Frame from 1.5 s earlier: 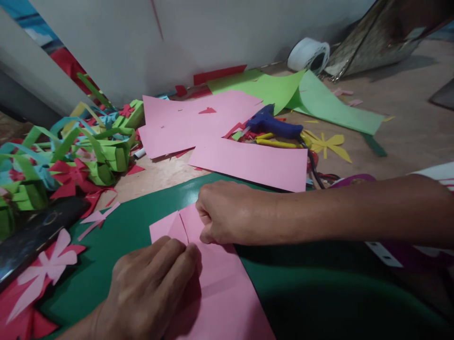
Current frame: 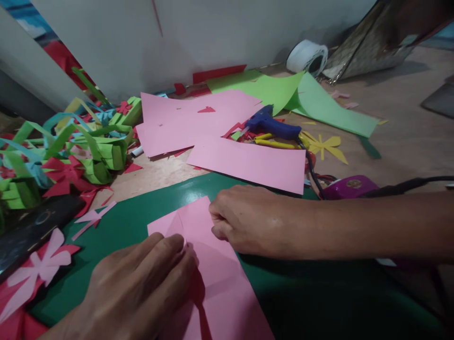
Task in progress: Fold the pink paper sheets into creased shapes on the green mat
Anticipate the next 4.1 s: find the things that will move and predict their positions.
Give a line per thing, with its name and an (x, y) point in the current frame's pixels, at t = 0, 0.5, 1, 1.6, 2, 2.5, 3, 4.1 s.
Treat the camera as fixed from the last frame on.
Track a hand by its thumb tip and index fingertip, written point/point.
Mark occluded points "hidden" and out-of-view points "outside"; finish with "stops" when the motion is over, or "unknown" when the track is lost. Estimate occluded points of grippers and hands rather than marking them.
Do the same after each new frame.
creased pink paper sheet: (211, 280) (212, 281) (211, 284) (213, 289) (212, 289) (214, 294) (213, 302) outside
left hand: (178, 279)/(198, 256) (185, 286)/(200, 266) (188, 277)/(201, 264) (184, 269)/(198, 261) (187, 267)/(200, 258) (189, 263)/(202, 254) (195, 238)/(206, 245) (192, 241)/(204, 244)
right hand: (221, 227)/(229, 239) (211, 232)/(217, 235) (199, 232)/(209, 230) (207, 233)/(211, 231) (216, 243)/(222, 233) (235, 251)/(251, 249) (237, 254)/(252, 250) (222, 258)/(217, 249)

